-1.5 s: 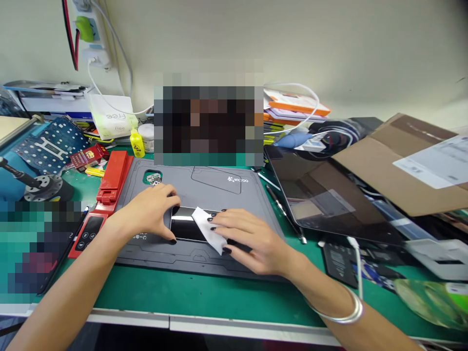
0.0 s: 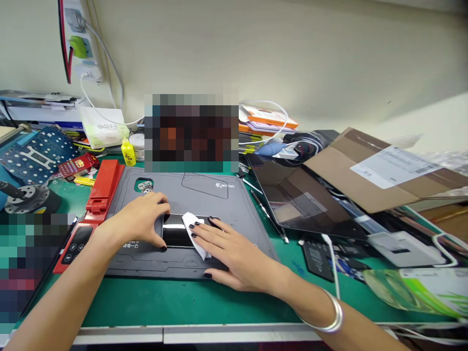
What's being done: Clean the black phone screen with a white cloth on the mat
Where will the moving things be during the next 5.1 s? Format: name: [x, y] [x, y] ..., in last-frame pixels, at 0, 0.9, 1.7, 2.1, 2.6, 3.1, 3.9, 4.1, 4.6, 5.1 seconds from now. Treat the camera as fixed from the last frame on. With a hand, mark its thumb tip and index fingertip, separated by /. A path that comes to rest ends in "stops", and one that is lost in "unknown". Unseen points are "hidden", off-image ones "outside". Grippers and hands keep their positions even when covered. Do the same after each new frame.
white cloth: [195, 232] [172, 234] [173, 229] [171, 225] [166, 234] [165, 239] [172, 231] [171, 229] [165, 241] [174, 228]
left hand: [161, 245]/[165, 219] [161, 243]/[166, 218] [160, 245]/[166, 218] [160, 243]/[168, 216] [161, 244]/[171, 213] [162, 216]/[165, 211] [165, 211]/[167, 215] stops
right hand: [206, 264]/[195, 240] [183, 288]/[172, 245] [182, 274]/[171, 233] [180, 276]/[168, 233] [182, 287]/[167, 237] [182, 288]/[166, 238] [180, 280]/[168, 234] [180, 275]/[168, 234] [179, 281]/[166, 239] [179, 273]/[168, 235]

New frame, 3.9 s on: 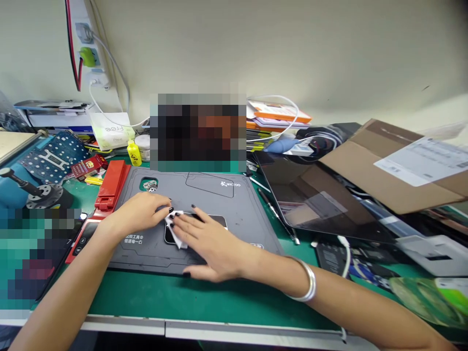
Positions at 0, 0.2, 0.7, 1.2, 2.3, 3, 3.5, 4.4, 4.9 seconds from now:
white cloth: [175, 228] [174, 226] [168, 238] [177, 226] [169, 240] [169, 236] [173, 234] [179, 226] [192, 233]
right hand: [181, 276]/[171, 232] [181, 271]/[170, 232] [180, 276]/[169, 236] [180, 269]/[170, 232] [183, 281]/[171, 239] [181, 276]/[169, 234] [182, 277]/[170, 234] [185, 270]/[174, 231] [207, 275]/[190, 236]

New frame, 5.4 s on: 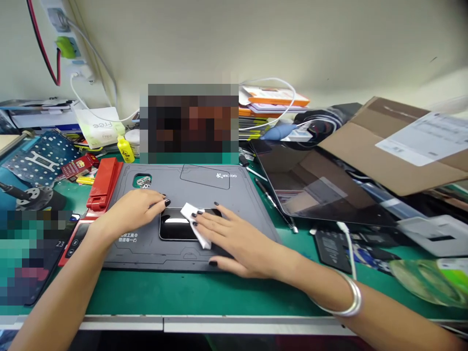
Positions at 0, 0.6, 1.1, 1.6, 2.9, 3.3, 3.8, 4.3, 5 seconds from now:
white cloth: [195, 223] [190, 231] [196, 221] [199, 221] [200, 230] [200, 224] [203, 223] [200, 233] [205, 230]
right hand: [209, 264]/[192, 232] [209, 270]/[191, 235] [209, 253]/[194, 232] [211, 249]/[197, 230] [214, 246]/[200, 236] [216, 236]/[200, 234] [213, 232]/[201, 233] [213, 234]/[203, 238] [214, 231]/[209, 235]

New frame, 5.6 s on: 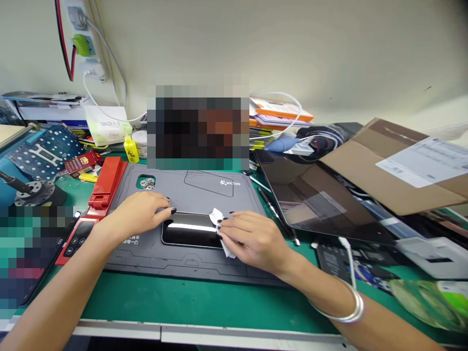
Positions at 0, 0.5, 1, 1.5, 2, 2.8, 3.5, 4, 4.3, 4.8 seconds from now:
white cloth: [220, 229] [211, 244] [212, 233] [216, 225] [214, 239] [212, 237] [218, 231] [219, 233] [215, 239] [212, 231]
left hand: [169, 209]/[168, 215] [173, 217]/[167, 214] [168, 241]/[167, 217] [165, 240]/[167, 215] [164, 241]/[167, 216] stops
right hand: [222, 233]/[219, 240] [219, 246]/[216, 250] [218, 241]/[213, 244] [219, 234]/[213, 236] [218, 241]/[214, 245] [218, 247]/[213, 245] [220, 240]/[214, 240] [221, 233]/[219, 238] [218, 241]/[215, 246] [215, 234]/[211, 234]

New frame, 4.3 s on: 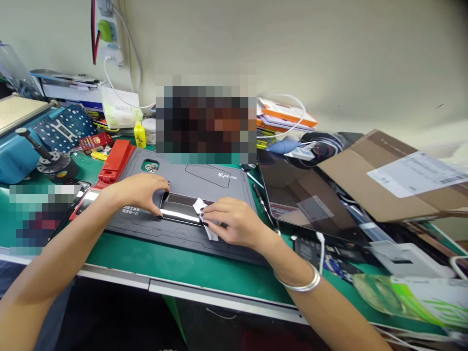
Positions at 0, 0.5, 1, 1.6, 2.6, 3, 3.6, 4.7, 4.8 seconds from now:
right hand: [207, 219]/[204, 223] [206, 214]/[202, 214] [209, 215]/[204, 212] [208, 219]/[204, 216] [206, 215]/[200, 212] [204, 215]/[199, 213] [204, 217]/[200, 213] [207, 218]/[202, 216] [205, 221]/[200, 220]

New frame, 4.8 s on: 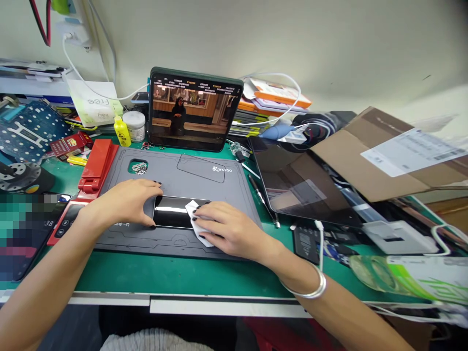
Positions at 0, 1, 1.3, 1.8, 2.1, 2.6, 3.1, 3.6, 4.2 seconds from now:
white cloth: [197, 221] [200, 209] [201, 209] [195, 214] [200, 209] [201, 208] [201, 208] [201, 210] [193, 219]
right hand: [203, 226]/[197, 225] [202, 233]/[193, 213] [203, 232]/[193, 211] [199, 240]/[190, 215] [202, 234]/[191, 212] [204, 231]/[193, 213] [205, 229]/[197, 215] [205, 229]/[196, 217] [201, 238]/[192, 224]

